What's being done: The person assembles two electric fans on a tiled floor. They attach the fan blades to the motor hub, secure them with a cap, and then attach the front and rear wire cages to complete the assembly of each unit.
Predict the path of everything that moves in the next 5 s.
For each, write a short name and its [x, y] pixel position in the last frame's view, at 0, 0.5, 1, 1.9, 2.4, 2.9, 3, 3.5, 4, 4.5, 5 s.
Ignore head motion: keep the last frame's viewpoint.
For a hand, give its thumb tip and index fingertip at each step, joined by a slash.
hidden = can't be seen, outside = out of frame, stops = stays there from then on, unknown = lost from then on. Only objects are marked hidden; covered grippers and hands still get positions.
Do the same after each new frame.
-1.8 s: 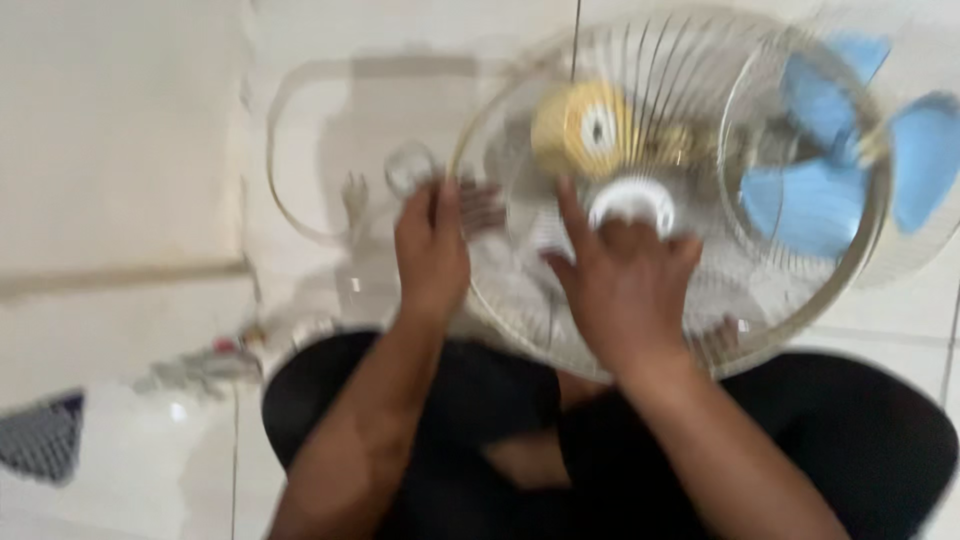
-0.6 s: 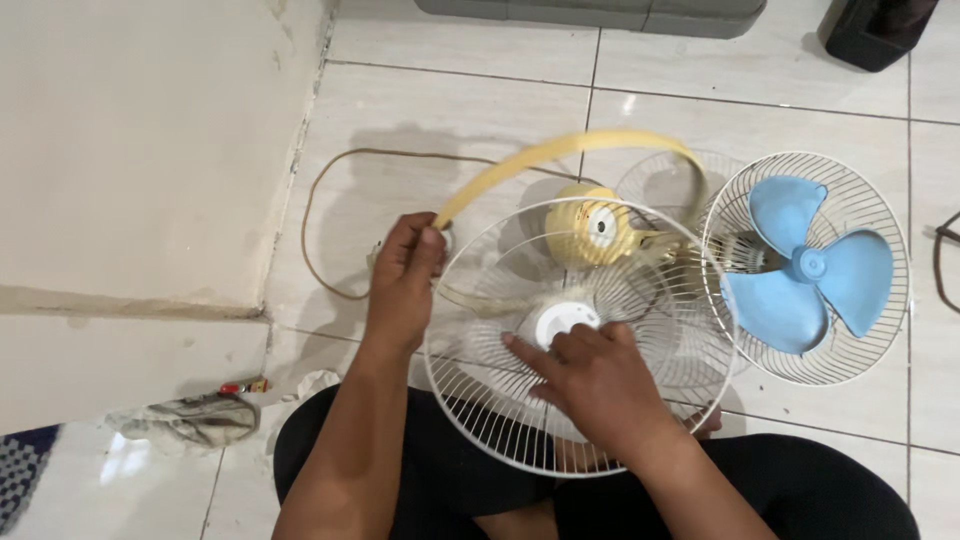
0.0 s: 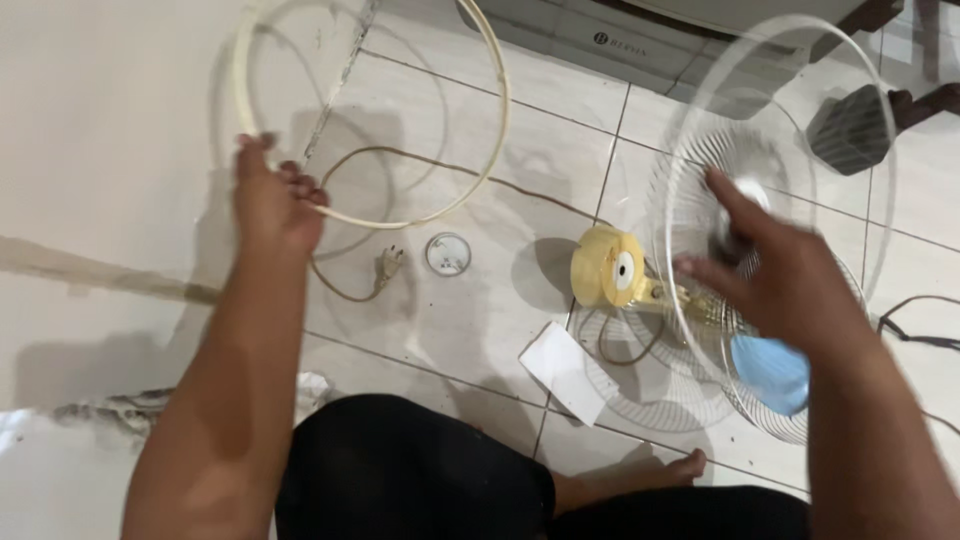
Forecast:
white wire front fan cage: [773, 218] [581, 106] [568, 148] [475, 132] stops
yellow plastic cage ring: [372, 87] [396, 100] [409, 85] hidden hidden hidden hidden [480, 129] stops
folded white tissue: [569, 372] [569, 372] [569, 372] [569, 372] [528, 294] [591, 282] [612, 289] [454, 367] outside [727, 236] [501, 354]
left hand: [244, 138]/[274, 139] [293, 147]/[317, 147] [298, 129]/[324, 133] [268, 79]/[285, 88] [73, 266]/[130, 249] [34, 403]/[79, 379] [50, 403]/[88, 383] [92, 386]/[118, 374] outside/[24, 409] outside [319, 340]/[334, 305]
right hand: [679, 273]/[709, 170] [513, 155]/[515, 97] [531, 192]/[525, 154] [600, 331]/[589, 270] [544, 334]/[556, 303] [612, 328]/[626, 322] [638, 338]/[636, 323] [459, 412]/[473, 393] outside [753, 245]/[749, 225] [546, 381]/[542, 354]

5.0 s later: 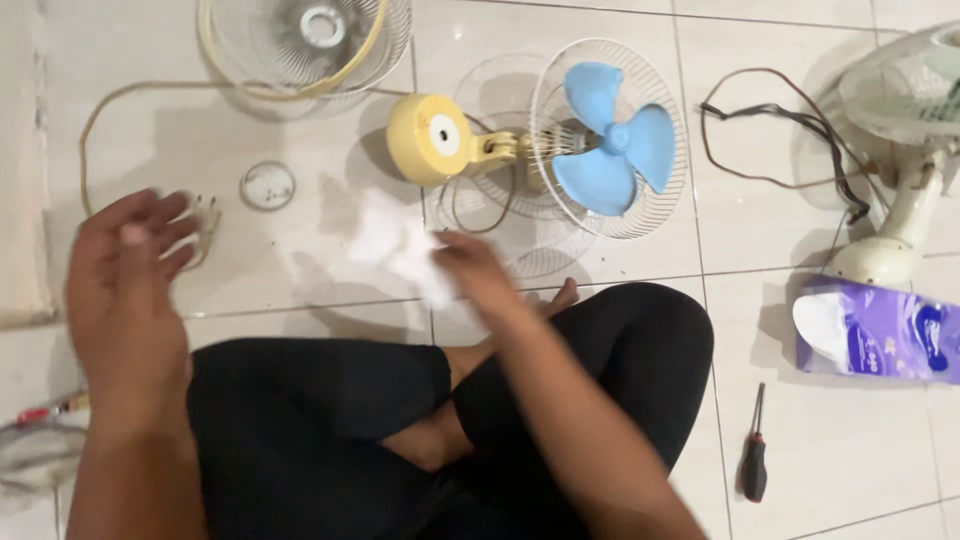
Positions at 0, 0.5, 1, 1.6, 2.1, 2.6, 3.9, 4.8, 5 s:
folded white tissue: [398, 247] [427, 212] stops
yellow fan with blue blades: [567, 143] [567, 143] [567, 143] [596, 179] [554, 209] [558, 207] [546, 203] stops
left hand: [145, 226]/[165, 203] [333, 215]/[380, 191] [391, 181]/[401, 174] [473, 181]/[435, 158] [450, 206]/[413, 172] [536, 242]/[523, 198] [539, 243]/[513, 190] [540, 246]/[507, 185] [540, 245]/[507, 184]
right hand: [437, 256]/[435, 238] [352, 307]/[304, 237] [749, 98]/[796, 70] [719, 187]/[721, 176] [678, 199]/[671, 194] [666, 158]/[666, 136] [603, 214]/[596, 172] [573, 209]/[592, 188] [574, 215]/[592, 191]

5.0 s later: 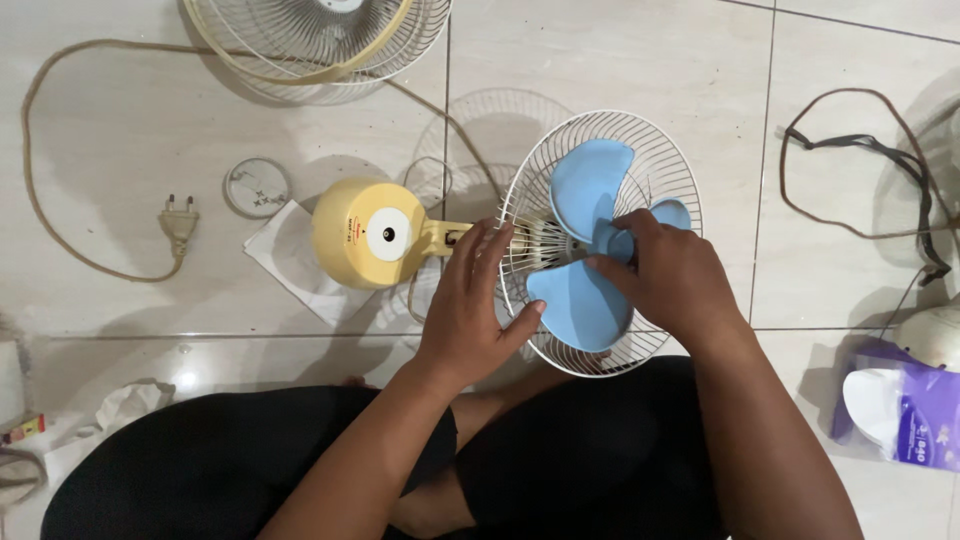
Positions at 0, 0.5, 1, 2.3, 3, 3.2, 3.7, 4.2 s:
yellow fan with blue blades: [555, 240] [560, 237] [573, 235] [630, 218] [592, 216] [589, 212] [572, 209] [567, 208]
left hand: [541, 305]/[506, 224] [544, 302]/[508, 220] [537, 301]/[503, 223] [612, 314]/[622, 212] [594, 212]/[560, 156] [596, 208]/[559, 154] [569, 208]/[549, 155] [554, 194]/[558, 122]
right hand: [592, 263]/[622, 229] [594, 261]/[627, 227] [622, 258]/[623, 218] [702, 193]/[687, 186] [686, 163]/[689, 145] [686, 174]/[684, 150] stops

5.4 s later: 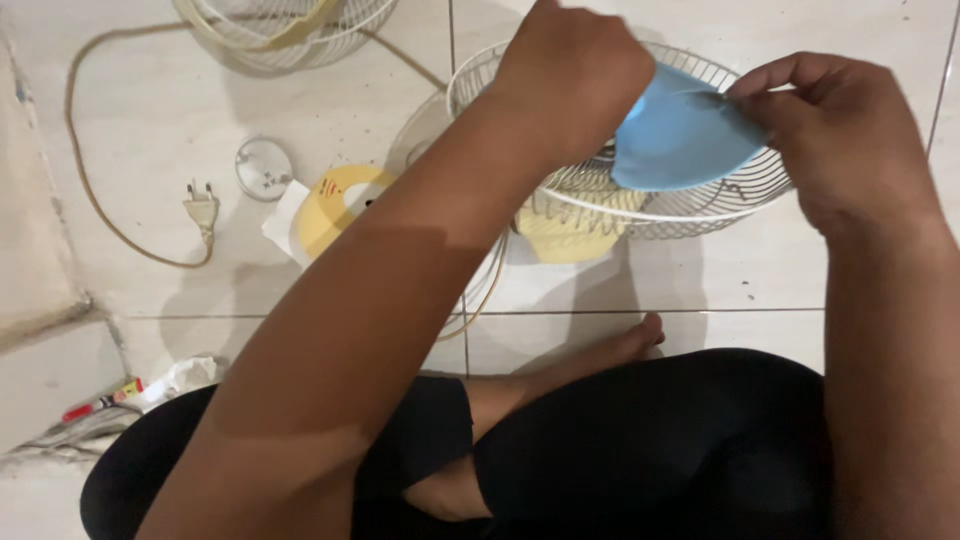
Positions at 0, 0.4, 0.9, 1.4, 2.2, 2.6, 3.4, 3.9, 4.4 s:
left hand: [589, 97]/[598, 95] [624, 91]/[625, 95] [602, 112]/[615, 120] [589, 154]/[605, 100] [597, 130]/[591, 125] [599, 144]/[593, 128] [631, 133]/[619, 106] stops
right hand: [745, 101]/[736, 94] [746, 104]/[734, 98] [755, 120]/[744, 121] [761, 111]/[751, 108] [759, 115]/[746, 119] [755, 121]/[738, 126] [743, 118]/[728, 121] [750, 114]/[736, 115] [751, 111]/[741, 113]

